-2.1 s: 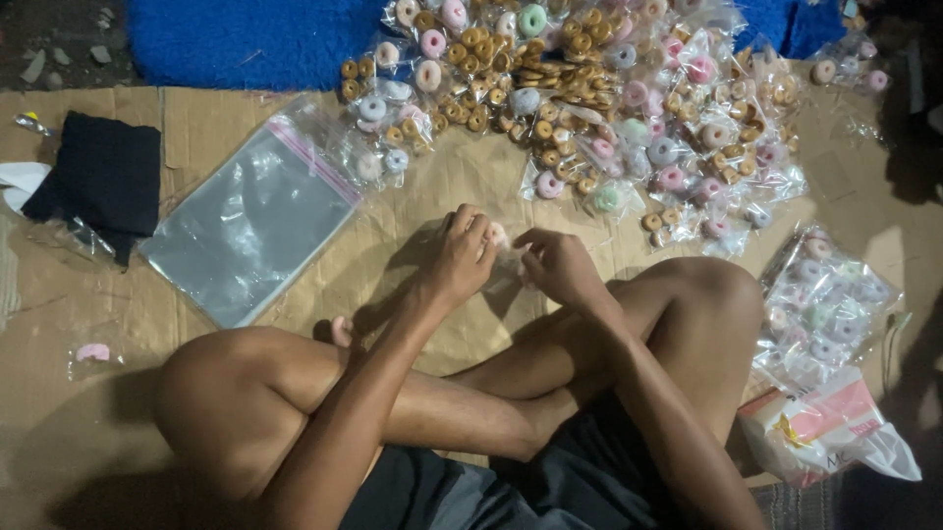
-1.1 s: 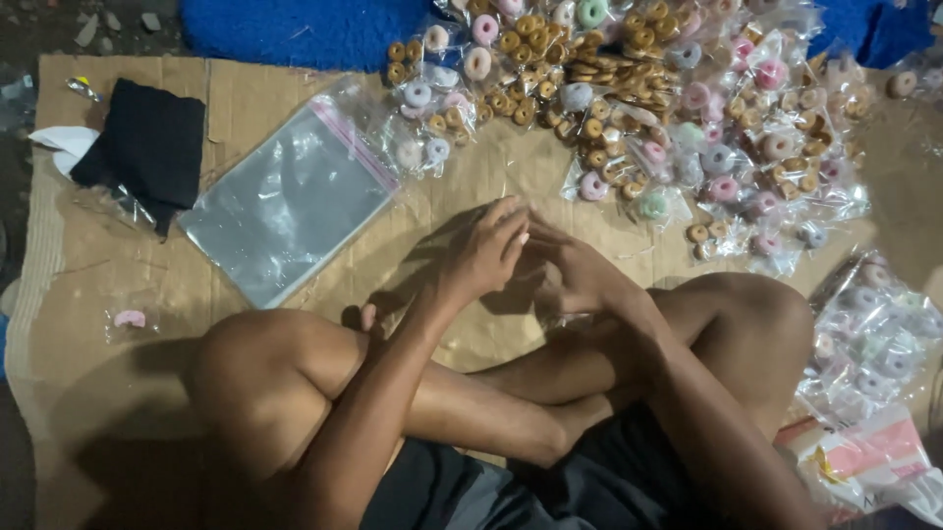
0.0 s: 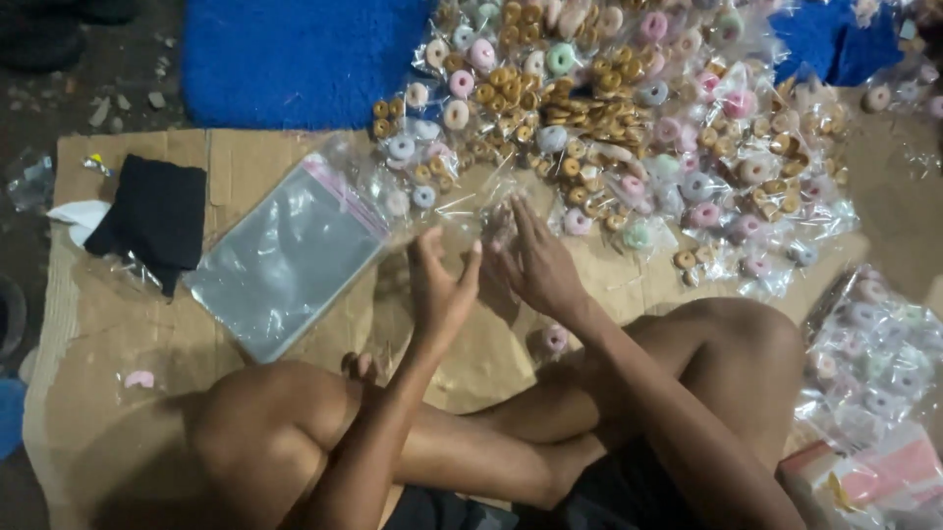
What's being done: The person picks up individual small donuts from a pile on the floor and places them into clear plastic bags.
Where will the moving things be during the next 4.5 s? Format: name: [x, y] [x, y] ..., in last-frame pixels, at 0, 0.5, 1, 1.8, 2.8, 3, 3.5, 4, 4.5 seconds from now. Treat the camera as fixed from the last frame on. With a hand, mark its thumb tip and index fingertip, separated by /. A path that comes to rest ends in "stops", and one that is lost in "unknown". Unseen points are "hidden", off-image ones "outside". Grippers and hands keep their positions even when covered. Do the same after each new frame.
clear plastic bag: [483, 243] [495, 261] [529, 271] [503, 260] [498, 270] [507, 272] [500, 271] [504, 276] [501, 267]
wrapped cream donut: [485, 234] [499, 228] [512, 223] [492, 218] [491, 220] [486, 218] [491, 202] [488, 209] [499, 193]
left hand: [478, 248]/[440, 230] [485, 292]/[488, 295] [560, 309]/[548, 279] [507, 266]/[490, 248] [513, 312]/[504, 343] [459, 258]/[435, 257] [446, 249]/[451, 252] [450, 250]/[455, 253] [442, 249]/[446, 246]
right hand: [496, 251]/[509, 196] [490, 261]/[485, 221] [509, 286]/[507, 236] [502, 272]/[481, 227] [504, 276]/[499, 225] [495, 279]/[491, 235] [492, 265]/[496, 223] [497, 302]/[492, 243] [477, 263]/[486, 216]

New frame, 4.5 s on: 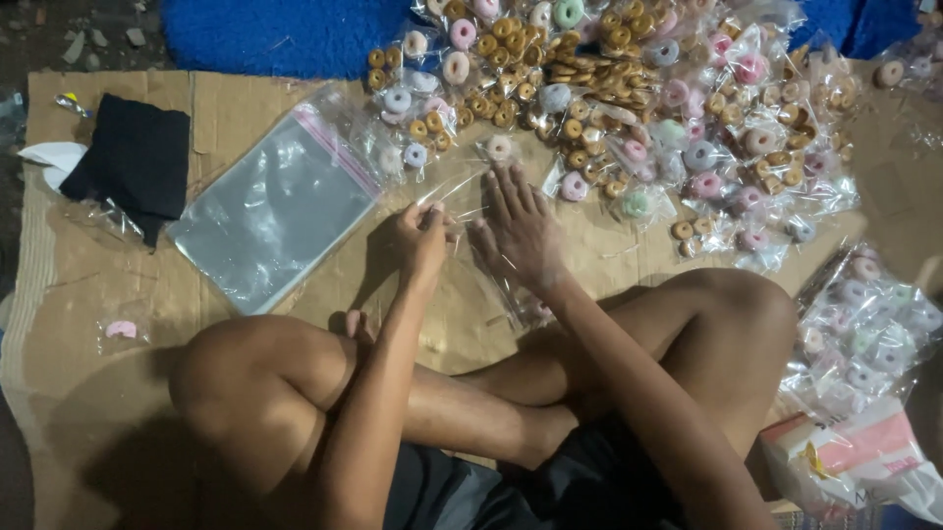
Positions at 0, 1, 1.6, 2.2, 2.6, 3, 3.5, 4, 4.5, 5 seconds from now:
wrapped pink donut: [541, 309] hidden [567, 280] [540, 275] [520, 238] [493, 234] [489, 228] [470, 198] [471, 191] [468, 188]
left hand: [438, 207]/[442, 206] [473, 220]/[413, 172] [508, 295]/[499, 275] [505, 260]/[504, 262] [509, 253]/[507, 253] [478, 224]/[465, 212] [459, 226]/[442, 225] [532, 280]/[522, 254] [520, 235]/[505, 249] [455, 214]/[447, 209]
right hand: [473, 222]/[484, 174] [537, 308]/[549, 286] [567, 292]/[559, 267] [544, 296]/[527, 287] [527, 285]/[511, 259] [524, 269]/[513, 224] [503, 257]/[506, 241] [497, 246]/[475, 207] [490, 251]/[470, 193] [476, 246]/[456, 200]

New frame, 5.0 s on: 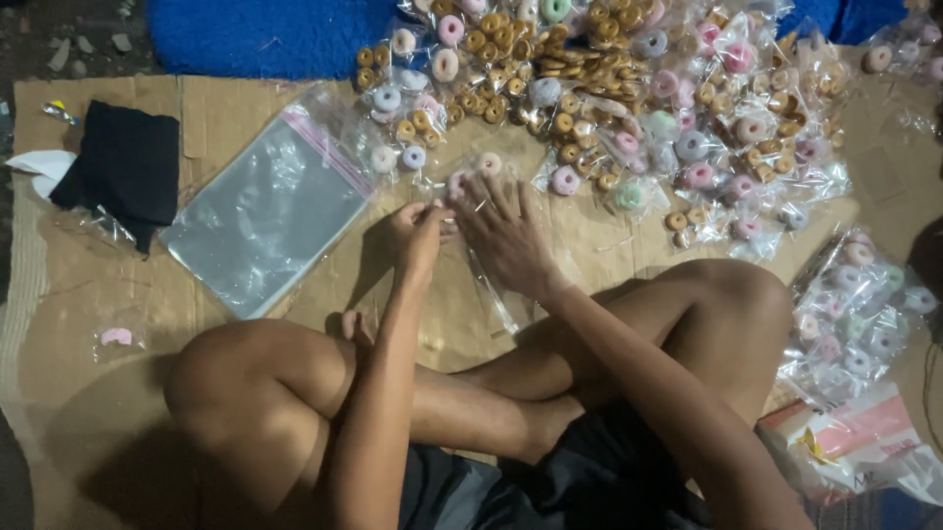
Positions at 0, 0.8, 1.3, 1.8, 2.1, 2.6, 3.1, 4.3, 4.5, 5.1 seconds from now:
clear plastic bag: [501, 240] [510, 240] [503, 241] [495, 244] [487, 245] [490, 244] [492, 250] [485, 254] stops
wrapped cream donut: [489, 165] [507, 164] [490, 207] stops
wrapped pink donut: [460, 184] [483, 168] [466, 190] [466, 190] [466, 190] [466, 190] [466, 190] [466, 190] [466, 190] [460, 207]
wrapped mint green donut: [629, 194] [629, 194] [629, 194] [636, 197] [563, 347] [514, 268] [485, 234] hidden hidden hidden
left hand: [448, 210]/[441, 206] [447, 192]/[447, 197] [436, 189]/[430, 194] [521, 327]/[498, 269] [506, 298]/[498, 294] [513, 290]/[511, 295] [428, 218]/[411, 220] [450, 201]/[401, 194] [441, 215]/[429, 185] [448, 214]/[447, 211]
right hand: [470, 242]/[449, 197] [479, 228]/[466, 185] [516, 345]/[513, 303] [626, 222]/[644, 216] [578, 346]/[563, 334] [531, 320]/[511, 277] [505, 269]/[496, 223] [460, 255]/[460, 228] [461, 261]/[453, 234] [465, 279]/[462, 246]

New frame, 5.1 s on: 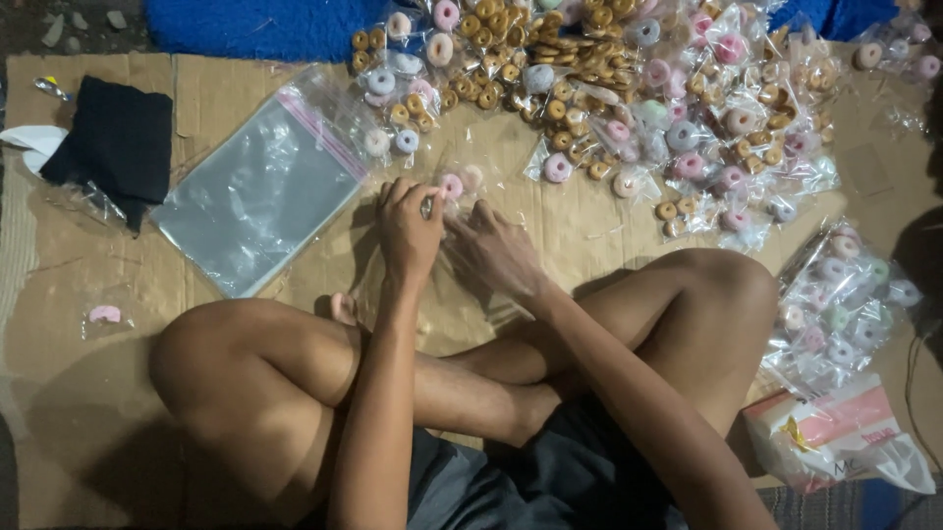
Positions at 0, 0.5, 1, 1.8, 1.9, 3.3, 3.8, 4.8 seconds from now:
clear plastic bag: [476, 240] [485, 242] [480, 249] [479, 234] [481, 234] [469, 234] [456, 233] [473, 228]
wrapped cream donut: [471, 177] [471, 177] [471, 177] [473, 154] [474, 156] [468, 146] stops
wrapped pink donut: [449, 187] [455, 180] [455, 180] [449, 175] [450, 176] [438, 164] [438, 164] [451, 166]
wrapped mint green donut: hidden [454, 209] [438, 213] hidden hidden [422, 198] [410, 179] hidden
left hand: [439, 198]/[438, 195] [426, 183]/[414, 164] [435, 212]/[396, 182] [449, 219]/[455, 174] [449, 217]/[457, 174] [424, 220]/[416, 215] [420, 217]/[422, 216] [454, 185]/[451, 149]
right hand: [456, 264]/[453, 232] [473, 242]/[447, 215] [452, 251]/[458, 220] [458, 222]/[485, 166] [459, 220]/[484, 166] [453, 259]/[427, 226] [434, 245]/[415, 204] [462, 252]/[460, 189]

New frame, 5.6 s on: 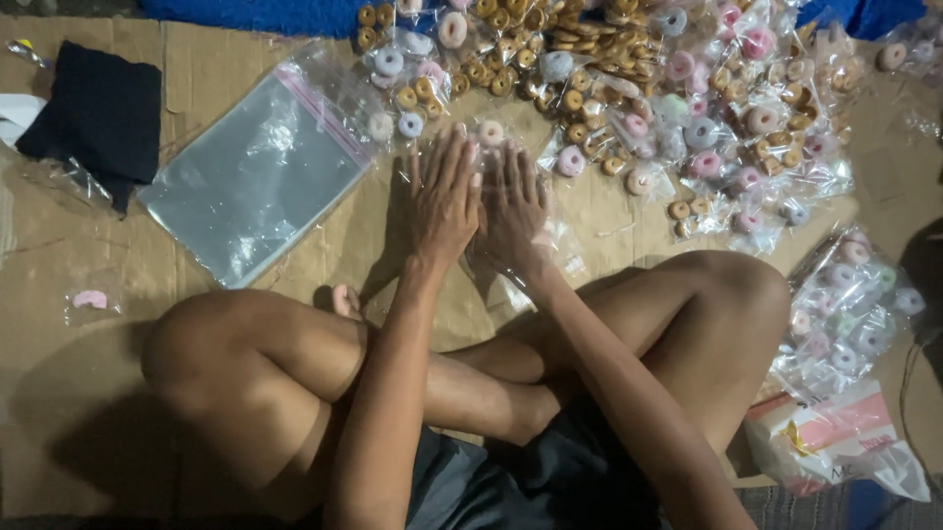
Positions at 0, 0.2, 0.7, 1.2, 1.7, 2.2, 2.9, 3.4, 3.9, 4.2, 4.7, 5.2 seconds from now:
wrapped lilac donut: [570, 160] [570, 160] [570, 160] [570, 160] [570, 161] [572, 183] [527, 275] [493, 244] [520, 254] [516, 252] [470, 220] [454, 205]
left hand: [477, 177]/[474, 138] [479, 183]/[481, 144] [481, 178]/[477, 138] [446, 159]/[431, 111] [438, 188]/[402, 164] [502, 290]/[485, 234] [496, 270]/[496, 265] [499, 270]/[505, 258] [496, 262]/[490, 255] [520, 290]/[512, 268] [496, 275]/[492, 280] [476, 225]/[459, 242]
right hand: [472, 216]/[492, 157] [466, 225]/[488, 171] [468, 224]/[488, 170] [528, 303]/[536, 253] [574, 196]/[570, 167] [569, 199]/[579, 195] [542, 279]/[534, 257] [500, 259]/[503, 230] [540, 253]/[551, 237] [530, 279]/[520, 235] [485, 245]/[479, 199] [479, 242]/[481, 188]

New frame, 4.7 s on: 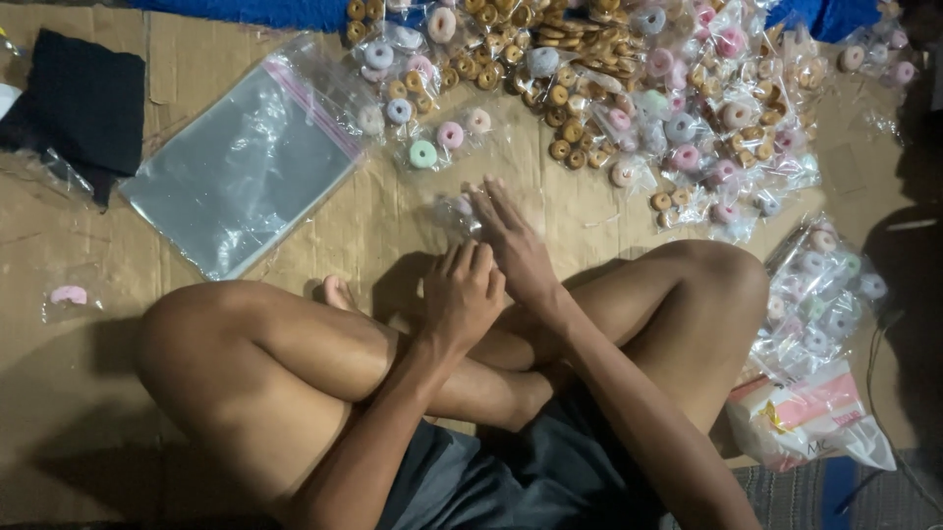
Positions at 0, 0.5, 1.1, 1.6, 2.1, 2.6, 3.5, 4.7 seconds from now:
wrapped lilac donut: [463, 209] [445, 196] stops
wrapped pale blue donut: [651, 137] [651, 137] [651, 137] [651, 137] [677, 137] [642, 172] [557, 269] [536, 271]
left hand: [488, 264]/[484, 269] [469, 212]/[452, 229] [421, 200]/[405, 172] [447, 193]/[445, 156] [452, 199]/[444, 145] [501, 272]/[511, 236] [489, 269]/[487, 249] [499, 251]/[496, 253]
right hand: [476, 236]/[470, 190] [469, 234]/[470, 180] [451, 224]/[454, 211] [490, 291]/[483, 230] [653, 156]/[675, 142] [627, 184]/[625, 192] [546, 271]/[533, 249] [527, 282]/[518, 262]

